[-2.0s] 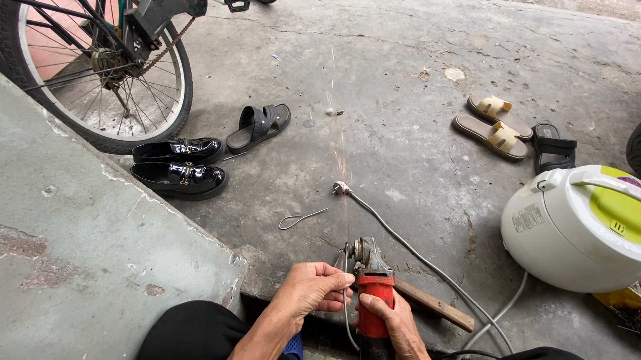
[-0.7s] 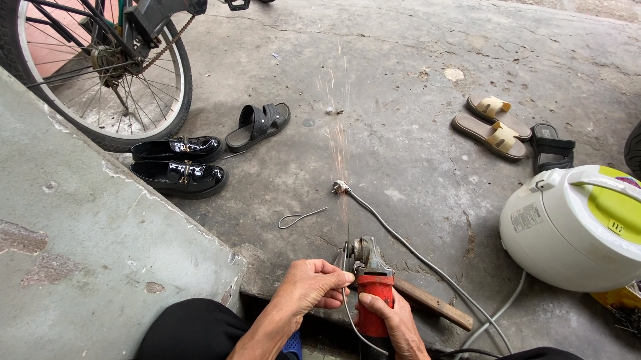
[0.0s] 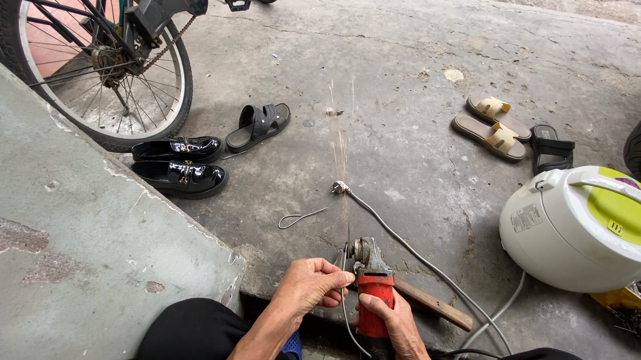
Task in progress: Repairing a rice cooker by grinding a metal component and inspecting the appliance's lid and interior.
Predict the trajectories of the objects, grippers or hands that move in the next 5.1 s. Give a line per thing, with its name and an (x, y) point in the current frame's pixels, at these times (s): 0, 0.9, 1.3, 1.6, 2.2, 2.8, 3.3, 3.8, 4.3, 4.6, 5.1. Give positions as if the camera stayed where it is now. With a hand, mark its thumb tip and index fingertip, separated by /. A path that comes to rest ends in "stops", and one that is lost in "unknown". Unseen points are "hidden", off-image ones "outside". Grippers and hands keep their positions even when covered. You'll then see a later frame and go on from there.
curved metal wire: (344, 305) (327, 293) (326, 287) (330, 273) (315, 277) (342, 291) (351, 293) stops
left hand: (353, 276)/(344, 279) (334, 271)/(332, 275) (334, 275)/(338, 273) (334, 275)/(337, 265) (335, 271)/(340, 259) (345, 268)/(353, 275) (351, 265)/(358, 276) stops

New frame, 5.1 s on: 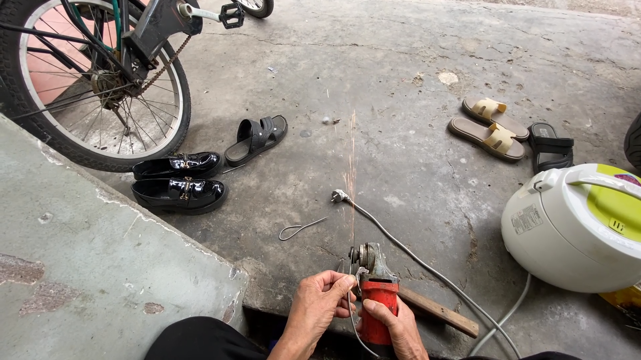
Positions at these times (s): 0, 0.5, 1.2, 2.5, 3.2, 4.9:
red angle grinder: (379, 304) (379, 305) (378, 307) (388, 306) (393, 311) (416, 302)
curved metal wire: (350, 305) (341, 308) (336, 293) (313, 273) (327, 326) (332, 339)
left hand: (353, 276)/(355, 286) (347, 279)/(350, 291) (345, 281)/(344, 292) (338, 275)/(337, 268) (328, 283)/(334, 283) (319, 346)/(338, 347)
right hand: (367, 302)/(366, 296) (366, 303)/(367, 301) (367, 304)/(368, 301) (372, 299)/(372, 294) (377, 295)/(378, 301) (412, 279)/(397, 286)

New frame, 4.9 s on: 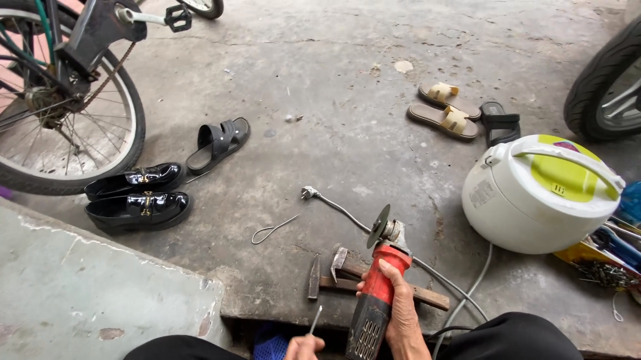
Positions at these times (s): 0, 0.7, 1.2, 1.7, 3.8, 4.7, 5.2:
red angle grinder: (382, 281) (399, 284) (352, 243) (248, 210) (239, 209) stops
curved metal wire: (311, 330) (311, 241) (307, 243) (307, 243) hidden outside (560, 161)
white and green rice cooker: (540, 194) (540, 194) (540, 194) (540, 194) (540, 194) (547, 186) (468, 165)
left hand: (300, 339)/(319, 337) (312, 239)/(310, 239) (367, 264)/(361, 253) (266, 222)/(246, 224) (395, 225)/(393, 225) (509, 130)/(516, 159) (411, 128)/(418, 137)
right hand: (382, 261)/(369, 270) (395, 273)/(383, 279) (348, 223)/(337, 228) (329, 261)/(338, 250) (511, 175)/(500, 183) (621, 216)/(600, 214) (539, 171)/(523, 168)

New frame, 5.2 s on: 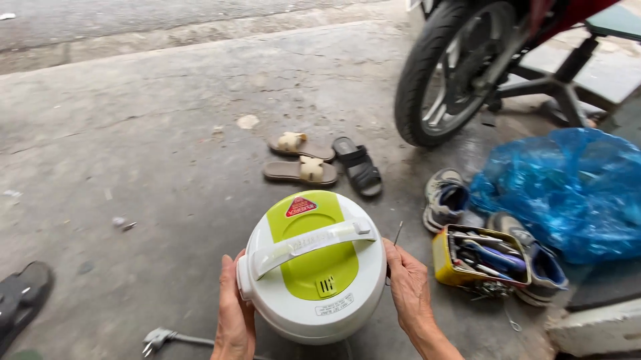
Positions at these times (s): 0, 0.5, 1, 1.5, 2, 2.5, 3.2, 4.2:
curved metal wire: (392, 250) (372, 296) (346, 356) outside outside outside outside (255, 322)
white and green rice cooker: (314, 266) (271, 283) (297, 288) (297, 292) (294, 298) (295, 295) (293, 308) (293, 308)
left hand: (223, 260)/(250, 248) (173, 298)/(207, 285) outside/(215, 345) (267, 331)/(239, 310) (253, 341)/(235, 320) (281, 318)/(256, 290) outside/(242, 309) outside/(242, 311)
right hand: (385, 243)/(373, 238) (322, 251)/(334, 275) (403, 267)/(388, 265) outside outside outside outside (252, 315)/(250, 316)

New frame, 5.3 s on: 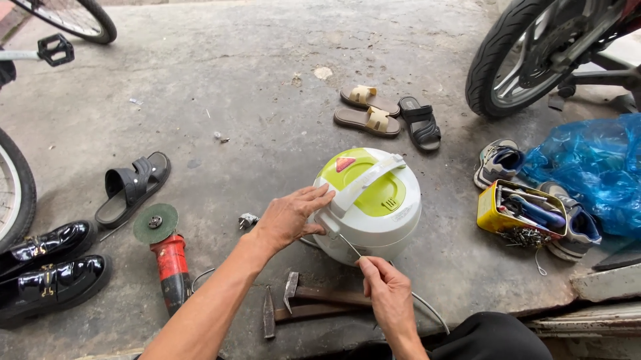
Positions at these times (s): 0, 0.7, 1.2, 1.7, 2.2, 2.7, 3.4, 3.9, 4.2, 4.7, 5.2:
curved metal wire: (361, 258) (359, 255) (357, 255) (354, 253) (349, 254) (349, 251) (350, 259) (366, 266) (362, 265) (359, 268) (350, 262)
left hand: (321, 234)/(335, 194) (326, 234)/(333, 195) (325, 233)/(332, 194) (326, 234)/(333, 195) (324, 235)/(332, 198) (323, 235)/(333, 196) (336, 147)/(314, 142) (333, 159)/(325, 165) (330, 160)/(323, 168) stops
right hand: (363, 260)/(353, 269) (360, 259)/(354, 265) (358, 258)/(351, 263) (355, 253)/(343, 259) (350, 261)/(345, 257) (350, 246)/(341, 253) (353, 265)/(339, 261) (370, 278)/(368, 267) (366, 269)/(355, 271) (361, 270)/(350, 274) (353, 264)/(341, 269)

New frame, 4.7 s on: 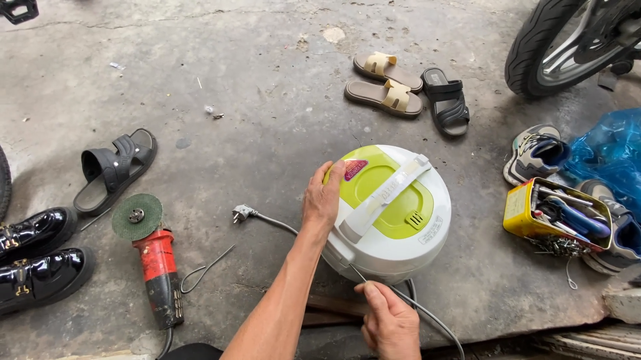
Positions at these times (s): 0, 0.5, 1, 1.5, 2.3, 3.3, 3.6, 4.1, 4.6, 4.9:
curved metal wire: (367, 283) (357, 278) (355, 273) (350, 270) (348, 267) (354, 279) (375, 275) hidden hidden hidden
left hand: (339, 161)/(332, 163) (337, 162)/(332, 165) (337, 163)/(332, 165) (336, 164)/(331, 167) (334, 164)/(332, 169) (335, 166)/(333, 162) (331, 169)/(326, 164) (338, 183)/(329, 166) (409, 130)/(411, 162) (408, 139)/(411, 158)
right hand: (369, 287)/(356, 289) (360, 281)/(346, 285) (357, 278)/(345, 283) (354, 274)/(344, 281) (351, 269)/(338, 278) (356, 284)/(341, 286) (378, 280)/(365, 281) (385, 263)/(379, 276) (380, 264)/(392, 290) (384, 265)/(390, 292)

